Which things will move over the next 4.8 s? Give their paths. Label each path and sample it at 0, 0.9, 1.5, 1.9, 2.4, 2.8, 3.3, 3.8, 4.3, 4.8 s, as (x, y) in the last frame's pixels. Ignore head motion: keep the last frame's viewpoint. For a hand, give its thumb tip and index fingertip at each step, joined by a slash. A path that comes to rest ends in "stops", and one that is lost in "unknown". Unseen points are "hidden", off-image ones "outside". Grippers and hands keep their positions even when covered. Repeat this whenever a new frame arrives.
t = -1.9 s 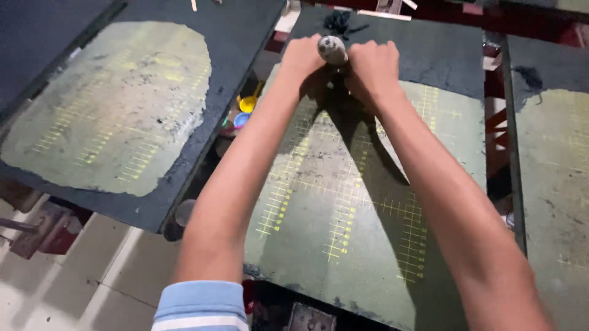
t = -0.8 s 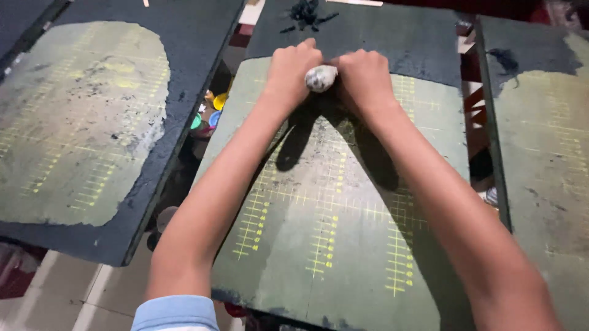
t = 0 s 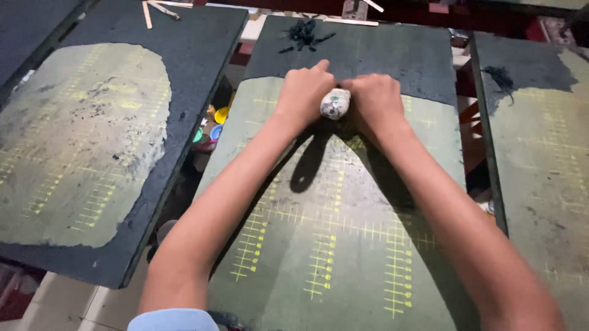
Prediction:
paint scraper with white speckled handle: (337, 100) (362, 67) (372, 77) (377, 128) (379, 106) (388, 147) (393, 145) (408, 123) (423, 143) (427, 158)
right hand: (351, 101)/(351, 102) (378, 83)/(382, 77) (382, 94)/(390, 88) (394, 112)/(388, 110) (394, 96)/(392, 99) (401, 119)/(395, 103) (409, 121)/(402, 113) (425, 115)/(422, 101) (443, 120)/(435, 109) (448, 131)/(439, 116)

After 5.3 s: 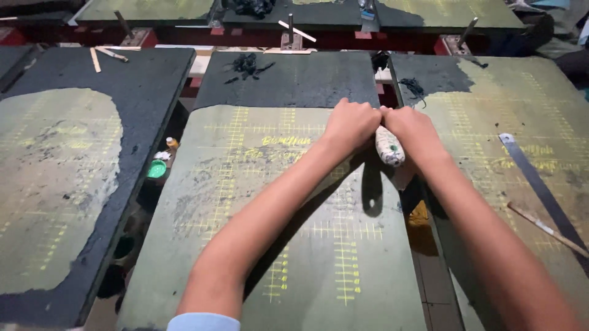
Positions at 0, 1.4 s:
paint scraper with white speckled handle: (386, 140) (323, 117)
left hand: (370, 124)/(369, 124) (306, 122)/(306, 113)
right hand: (387, 116)/(388, 121) (329, 126)/(320, 117)

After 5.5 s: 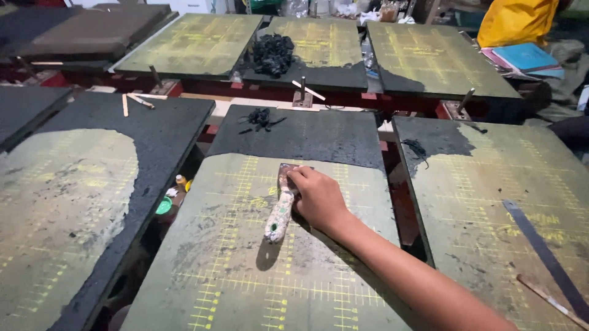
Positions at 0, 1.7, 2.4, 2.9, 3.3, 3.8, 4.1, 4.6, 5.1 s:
paint scraper with white speckled handle: (283, 202) (287, 203) (284, 172) (267, 180) (260, 186) (258, 190) (257, 188) (261, 186) (263, 185)
left hand: outside outside (277, 179)/(279, 163) (263, 180)/(264, 171) (260, 160)/(261, 160) (252, 162)/(261, 159) (260, 168)/(260, 168) (260, 164)/(260, 166) (257, 162)/(256, 166)
right hand: (305, 195)/(290, 176) (301, 193)/(279, 177) (298, 177)/(288, 168) (282, 187)/(279, 176) (274, 166)/(270, 172) (274, 178)/(265, 163) (274, 180)/(268, 170) (280, 176)/(273, 169) (277, 174)/(271, 172)

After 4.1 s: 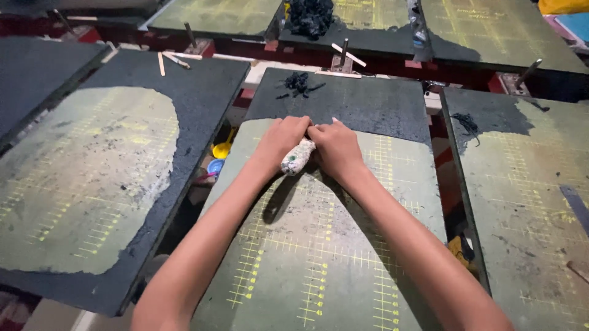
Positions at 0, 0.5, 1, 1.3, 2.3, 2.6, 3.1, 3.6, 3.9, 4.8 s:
paint scraper with white speckled handle: (300, 154) (304, 152) (307, 152) (305, 148) (323, 132) (337, 152) (343, 129) (357, 153) (359, 146) (376, 146)
left hand: (304, 134)/(304, 134) (304, 130)/(305, 131) (304, 127)/(303, 131) (303, 120)/(303, 125) (312, 132)/(319, 124) (331, 138)/(330, 133) (330, 137)/(330, 127) (348, 141)/(352, 129) (348, 137)/(354, 129) (361, 137)/(366, 141)
right hand: (317, 147)/(312, 136) (323, 144)/(317, 135) (321, 141)/(315, 139) (318, 137)/(316, 137) (339, 137)/(335, 137) (349, 150)/(343, 143) (358, 140)/(359, 136) (369, 143)/(365, 143) (376, 146)/(365, 140) (384, 152)/(387, 153)

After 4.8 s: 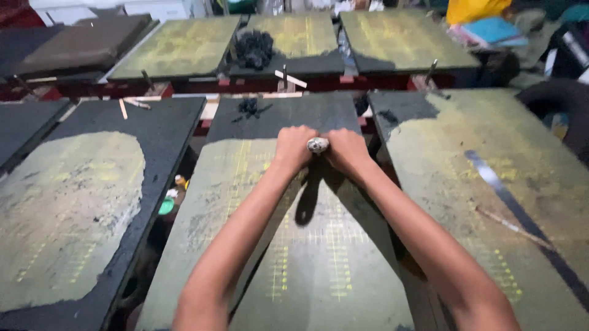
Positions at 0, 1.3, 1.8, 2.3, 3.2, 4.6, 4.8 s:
paint scraper with white speckled handle: (318, 146) (335, 166) (340, 166) (343, 156) (364, 150) (387, 141) (380, 145)
left hand: (306, 140)/(311, 144) (319, 149)/(320, 148) (304, 143)/(306, 134) (299, 142)/(301, 136) (302, 145)/(300, 137) stops
right hand: (325, 149)/(328, 150) (344, 154)/(335, 148) (340, 136)/(331, 141) (345, 148)/(333, 141) (354, 146)/(348, 136) (391, 148)/(369, 139) (379, 147)/(365, 139)

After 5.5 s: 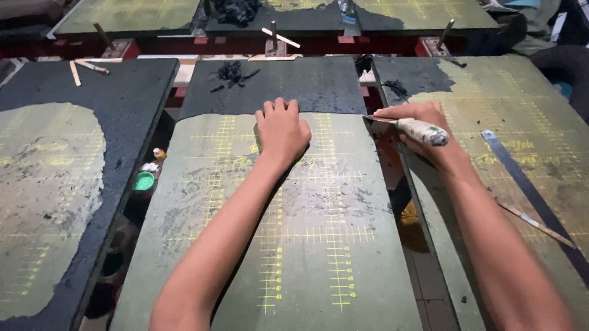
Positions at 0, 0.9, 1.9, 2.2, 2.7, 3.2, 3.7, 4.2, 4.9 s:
paint scraper with white speckled handle: (407, 127) (409, 121) (416, 122) (410, 121) (417, 122) (423, 115) (411, 120) (395, 130) (390, 128)
right hand: (404, 131)/(377, 114) (404, 126)/(377, 113) (402, 126)/(383, 115) (397, 122)/(380, 112) (398, 127)/(380, 114) (395, 119)/(381, 109) (404, 125)/(378, 110) (388, 127)/(370, 113) (378, 126)/(364, 116)

